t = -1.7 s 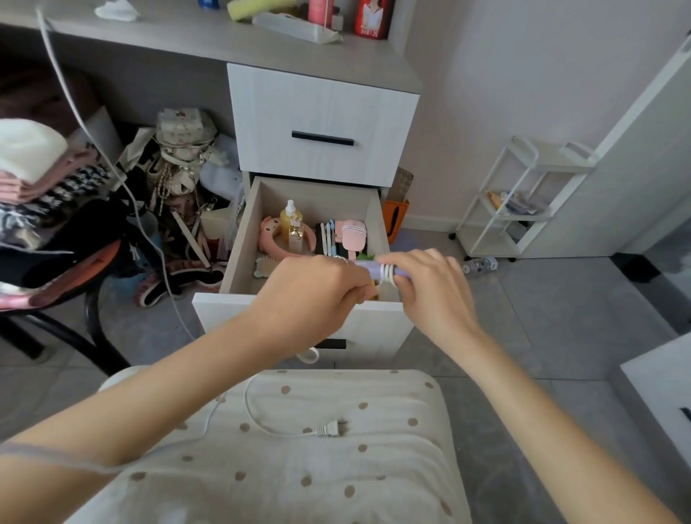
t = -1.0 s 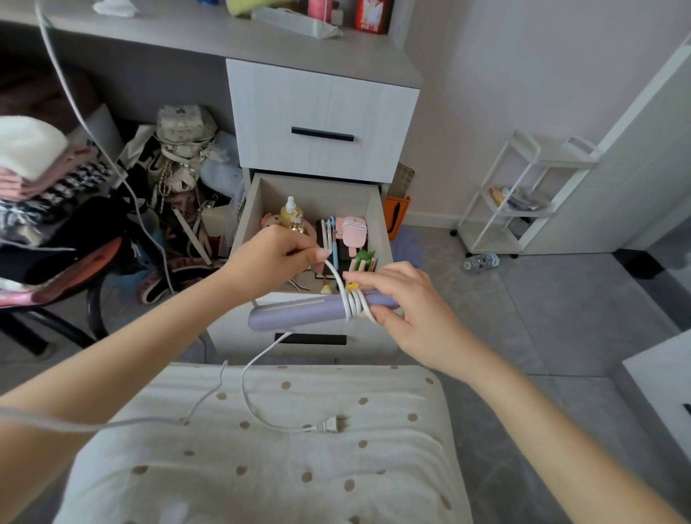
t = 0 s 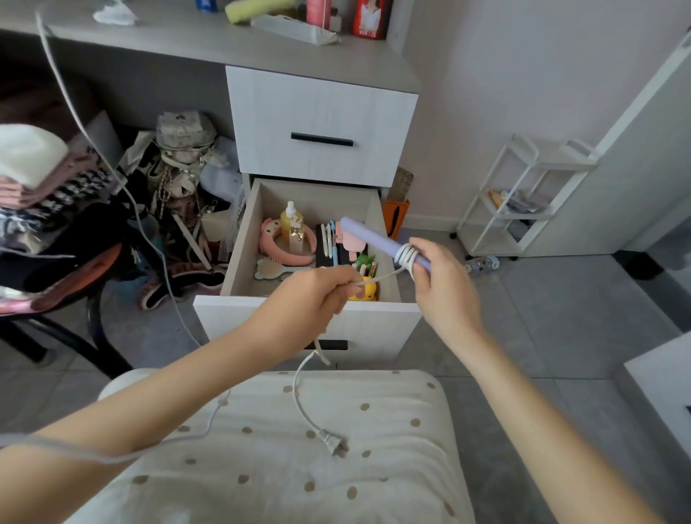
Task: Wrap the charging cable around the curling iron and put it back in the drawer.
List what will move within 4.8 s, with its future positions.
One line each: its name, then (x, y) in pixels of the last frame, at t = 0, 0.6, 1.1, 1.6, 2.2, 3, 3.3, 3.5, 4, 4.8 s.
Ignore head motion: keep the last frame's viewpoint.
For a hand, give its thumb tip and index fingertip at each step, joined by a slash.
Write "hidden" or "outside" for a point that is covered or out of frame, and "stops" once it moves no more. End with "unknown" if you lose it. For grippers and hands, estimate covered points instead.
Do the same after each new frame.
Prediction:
lavender curling iron with white cord: (389, 246) (352, 317) (328, 294) (379, 235) (382, 284) (307, 338) (324, 272) (361, 240) (384, 261) (323, 339)
left hand: (356, 282)/(355, 297) (335, 245)/(334, 261) (336, 265)/(340, 273) (347, 290)/(344, 310) (348, 298)/(333, 317) (341, 277)/(343, 288) (317, 287)/(321, 290) (348, 279)/(349, 300) (376, 319)/(363, 320) (348, 293)/(336, 284)
right hand: (417, 261)/(413, 234) (388, 307)/(361, 289) (368, 297)/(343, 253) (397, 263)/(381, 249) (408, 288)/(397, 263) (345, 340)/(334, 304) (360, 297)/(347, 260) (384, 274)/(382, 245) (410, 272)/(416, 251) (361, 327)/(352, 319)

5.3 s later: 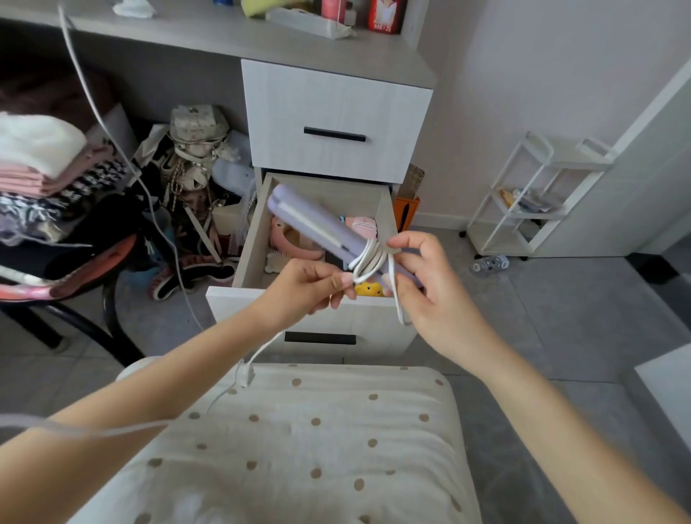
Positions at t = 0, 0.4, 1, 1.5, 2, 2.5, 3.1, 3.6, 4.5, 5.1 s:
lavender curling iron with white cord: (345, 242) (418, 238) (351, 329) (327, 285) (374, 238) (371, 298) (334, 345) (384, 235) (411, 311) (321, 234)
left hand: (346, 280)/(352, 298) (341, 293)/(328, 307) (332, 247)/(333, 252) (307, 268)/(316, 267) (331, 283)/(332, 293) (352, 311)/(345, 324) (367, 294)/(353, 277) (356, 254)/(341, 268) (400, 360)/(420, 287) (325, 237)/(318, 228)
right hand: (388, 274)/(382, 245) (447, 261)/(440, 232) (404, 320)/(354, 288) (380, 297)/(354, 254) (402, 258)/(385, 245) (413, 310)/(371, 273) (386, 332)/(355, 320) (397, 296)/(382, 264) (431, 307)/(403, 310) (343, 215)/(326, 216)

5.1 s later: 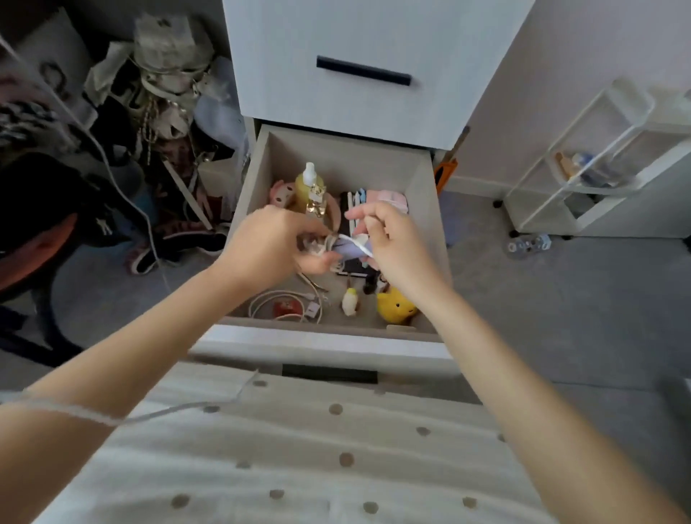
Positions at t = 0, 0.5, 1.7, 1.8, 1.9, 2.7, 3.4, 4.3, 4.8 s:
lavender curling iron with white cord: (338, 245) (318, 227) (300, 194) (301, 195) (300, 194) (303, 198) (310, 289) (309, 311) (317, 307)
white charging cable: (283, 306) (283, 306) (308, 255) (310, 252) (314, 246) (303, 230) stops
small red candy packet: (286, 309) (286, 309) (286, 309) (286, 309) (286, 309) (290, 311) hidden (327, 285) (370, 327)
left hand: (346, 259)/(333, 235) (319, 241)/(315, 221) (303, 209)/(289, 183) (303, 211)/(291, 185) (303, 210)/(288, 183) (306, 214)/(291, 189) (316, 293)/(310, 273) (306, 332)/(303, 302) (326, 312)/(319, 290)
right hand: (373, 216)/(347, 216) (348, 238)/(344, 239) (321, 269)/(317, 215) (321, 262)/(338, 219) (327, 247)/(344, 227) (302, 327)/(284, 324) (369, 242)/(360, 245) (336, 280)/(327, 283) (368, 306)/(360, 313)

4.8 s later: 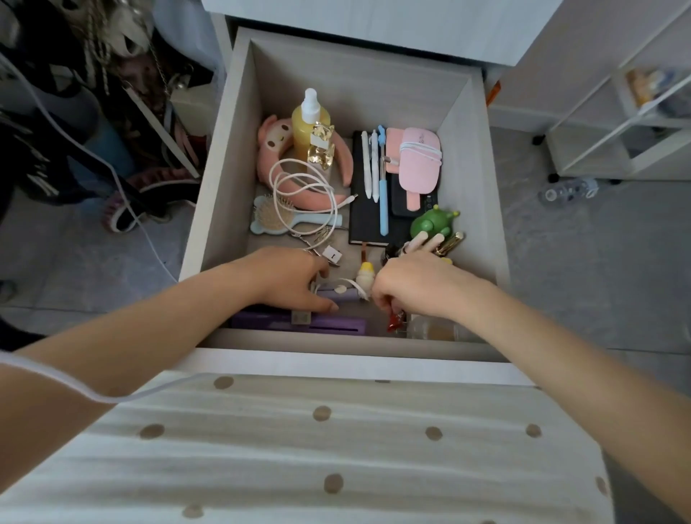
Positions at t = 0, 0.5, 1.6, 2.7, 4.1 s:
lavender curling iron with white cord: (326, 293) (327, 302) (327, 289) (323, 298) (308, 298)
small red candy packet: (395, 321) (375, 320) stops
small white and yellow figurine: (365, 278) (366, 282) (388, 272) (389, 283) (389, 283)
left hand: (338, 302)/(329, 269) (326, 305)/(335, 287) (326, 299)/(317, 286) (291, 326)/(307, 310) (296, 269)/(308, 251)
right hand: (394, 296)/(382, 303) (383, 266)/(364, 270) (400, 255)/(370, 269) (395, 245)/(369, 262) (335, 288)/(323, 272)

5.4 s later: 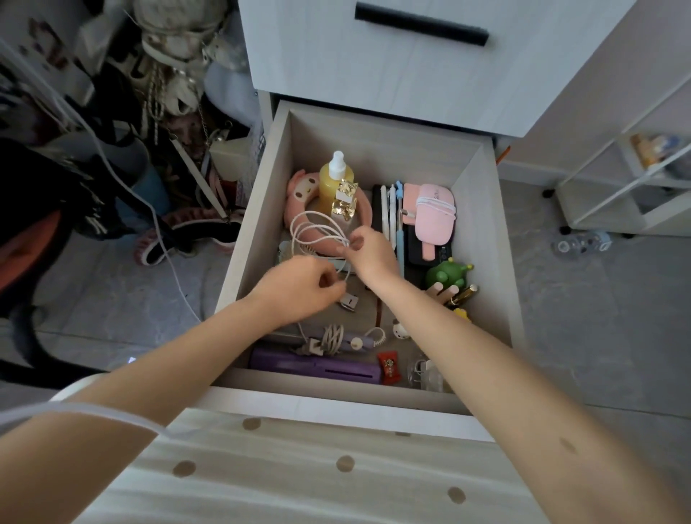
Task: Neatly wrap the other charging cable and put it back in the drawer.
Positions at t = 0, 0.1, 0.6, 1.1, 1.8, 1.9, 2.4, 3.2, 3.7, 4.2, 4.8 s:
white charging cable: (322, 237) (325, 234) (358, 177) hidden hidden hidden hidden hidden hidden hidden hidden
left hand: (345, 282)/(331, 290) (322, 260)/(317, 274) (312, 177)/(328, 176) (171, 108)/(161, 184) unknown
right hand: (338, 245)/(345, 239) (347, 238)/(349, 240) (412, 206)/(399, 215) unknown

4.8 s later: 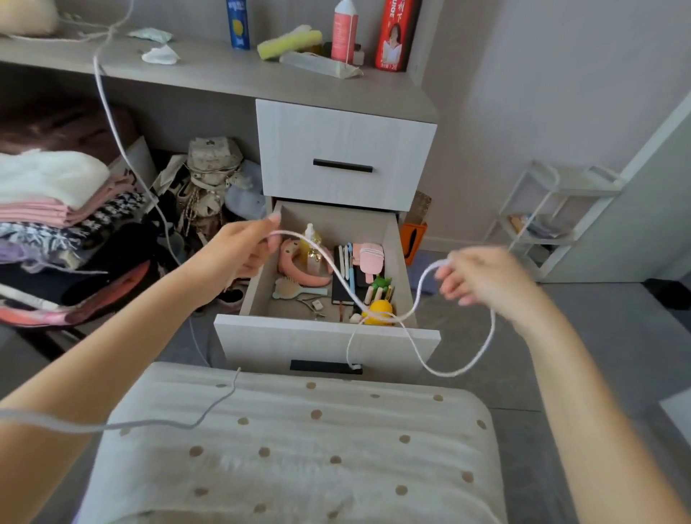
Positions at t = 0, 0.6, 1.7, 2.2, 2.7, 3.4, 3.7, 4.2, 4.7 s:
white charging cable: (399, 316) (392, 270) (415, 224) (381, 243) (367, 231) (356, 222) (365, 225) (360, 237) (383, 265)
left hand: (284, 218)/(271, 253) (351, 195)/(354, 223) (390, 288)/(375, 285) (372, 225)/(368, 223) (346, 208)/(336, 231) (341, 221)/(337, 246) (359, 238)/(355, 254) (366, 251)/(369, 259) (356, 278)/(343, 285)
right hand: (449, 254)/(440, 278) (359, 208)/(355, 231) (380, 219)/(376, 198) (377, 264)/(379, 258) (375, 244)/(366, 244) (376, 223)/(359, 217) (387, 222)/(357, 209) (389, 220)/(353, 234) (413, 207)/(399, 234)

